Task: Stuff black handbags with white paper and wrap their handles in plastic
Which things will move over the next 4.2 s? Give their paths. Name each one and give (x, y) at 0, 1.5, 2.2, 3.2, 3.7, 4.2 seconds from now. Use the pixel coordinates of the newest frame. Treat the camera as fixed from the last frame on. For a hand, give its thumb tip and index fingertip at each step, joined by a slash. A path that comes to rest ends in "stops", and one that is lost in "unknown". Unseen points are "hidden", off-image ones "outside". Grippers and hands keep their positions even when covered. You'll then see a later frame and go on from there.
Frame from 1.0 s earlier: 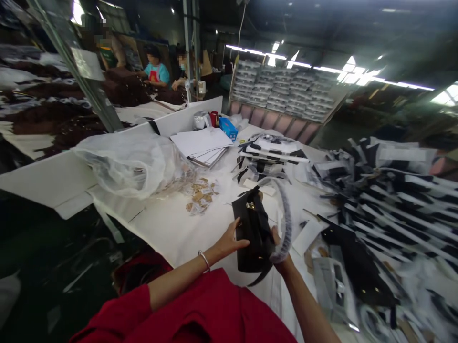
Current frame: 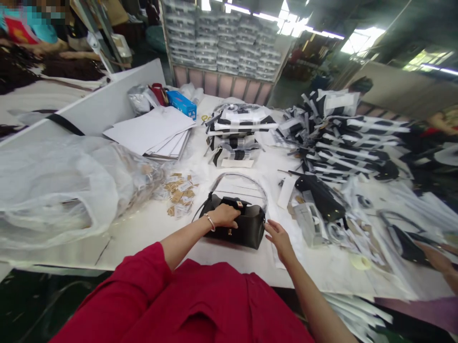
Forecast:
black handbag: (235, 221) (231, 202) (233, 205) stops
small clear plastic sleeve: hidden hidden hidden (254, 234) (261, 250) (265, 248)
left hand: (234, 227)/(234, 220) (260, 204)/(257, 196) (267, 231)/(264, 234) (265, 234)/(257, 233) (272, 238)/(261, 238) (273, 238)/(266, 241)
right hand: (263, 224)/(265, 221) (298, 241)/(297, 241) (311, 244)/(310, 248) (335, 250)/(329, 251) (360, 263)/(360, 260) unknown

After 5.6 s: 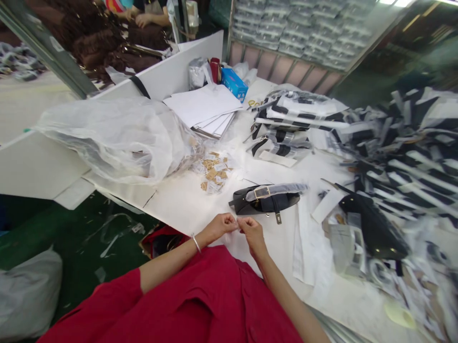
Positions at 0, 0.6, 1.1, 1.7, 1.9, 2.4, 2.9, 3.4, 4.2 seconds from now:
small clear plastic sleeve: (235, 227) (213, 206) (211, 207) (207, 207) (207, 209) (207, 209) (209, 209) (224, 207) (237, 200)
left hand: (239, 227)/(234, 226) (213, 205)/(210, 207) (212, 204)/(211, 207) (209, 203)/(207, 208) (208, 204)/(207, 210) (207, 205)/(206, 210) (210, 205)/(209, 209) (227, 203)/(224, 207) (240, 199)/(238, 201)
right hand: (239, 217)/(240, 225) (227, 199)/(230, 202) (236, 201)/(235, 204) (239, 199)/(238, 203) (239, 198)/(237, 202) (237, 198)/(237, 202) (235, 198)/(236, 203) (235, 201)/(234, 210) (241, 199)/(241, 202)

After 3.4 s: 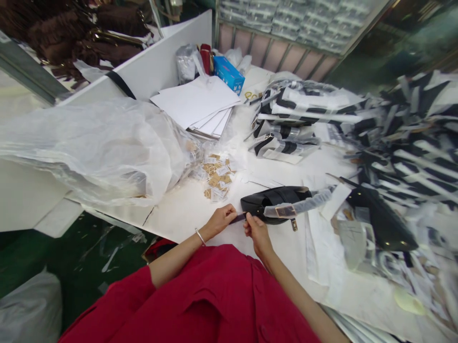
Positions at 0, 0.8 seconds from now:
small clear plastic sleeve: (235, 219) (248, 211)
left hand: (238, 215)/(235, 218) (252, 208)/(249, 210)
right hand: (247, 214)/(246, 221) (254, 210)/(253, 212)

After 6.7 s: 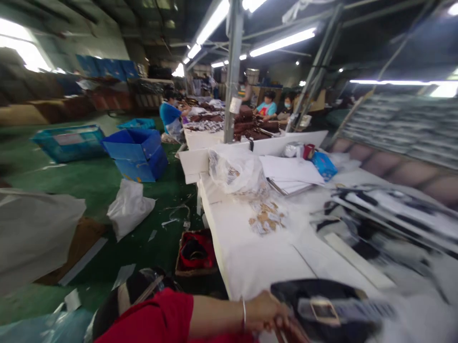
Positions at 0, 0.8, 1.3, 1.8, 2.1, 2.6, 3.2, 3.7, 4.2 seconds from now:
black handbag: (326, 307) (316, 296) (316, 291) (311, 282) (310, 285) (309, 301) (317, 279) (317, 279) (322, 297)
small clear plastic sleeve: hidden (280, 314) (282, 305) (276, 294) (278, 297) (274, 297) hidden hidden hidden
left hand: (286, 293)/(284, 300) (288, 309)/(282, 317) (289, 307)/(283, 315) (278, 308)/(278, 304) (269, 306)/(275, 306) (269, 325)/(288, 335) (298, 276)/(303, 263) (305, 272)/(302, 274) (286, 324)/(278, 317)
right hand: (283, 302)/(280, 291) (286, 300)/(284, 299) (294, 303)/(289, 306) outside (357, 290)/(369, 285) (381, 317)/(377, 322) (307, 323)/(329, 333) (294, 311)/(314, 328) (293, 329)/(302, 338)

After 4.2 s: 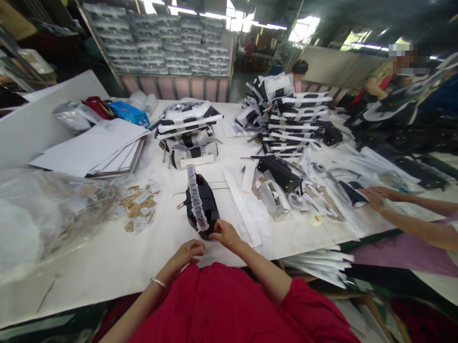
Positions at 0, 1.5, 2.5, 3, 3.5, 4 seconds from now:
small clear plastic sleeve: hidden (240, 237) (194, 299) (208, 283) (215, 280) (209, 283)
left hand: (205, 245)/(203, 246) (232, 247)/(227, 237) (193, 289)/(196, 295) (201, 284)/(206, 290) (207, 284)/(206, 286) (198, 283)/(200, 289)
right hand: (210, 237)/(215, 233) (233, 232)/(236, 233) (203, 252)/(208, 251) (199, 276)/(202, 271) (199, 281)/(204, 276) (200, 264)/(204, 264)

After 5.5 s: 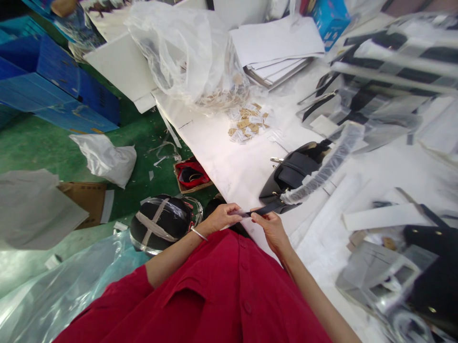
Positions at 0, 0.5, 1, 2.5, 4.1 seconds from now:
small clear plastic sleeve: (243, 218) (253, 216) (269, 210) (264, 214) (272, 211)
left hand: (243, 220)/(241, 217) (255, 212)/(251, 215) (276, 192)/(272, 197) (279, 201)/(272, 211) (281, 209)/(275, 212)
right hand: (252, 215)/(253, 211) (258, 214)/(257, 210) (281, 206)/(276, 208) (278, 198)/(275, 209) (348, 304)/(346, 308)

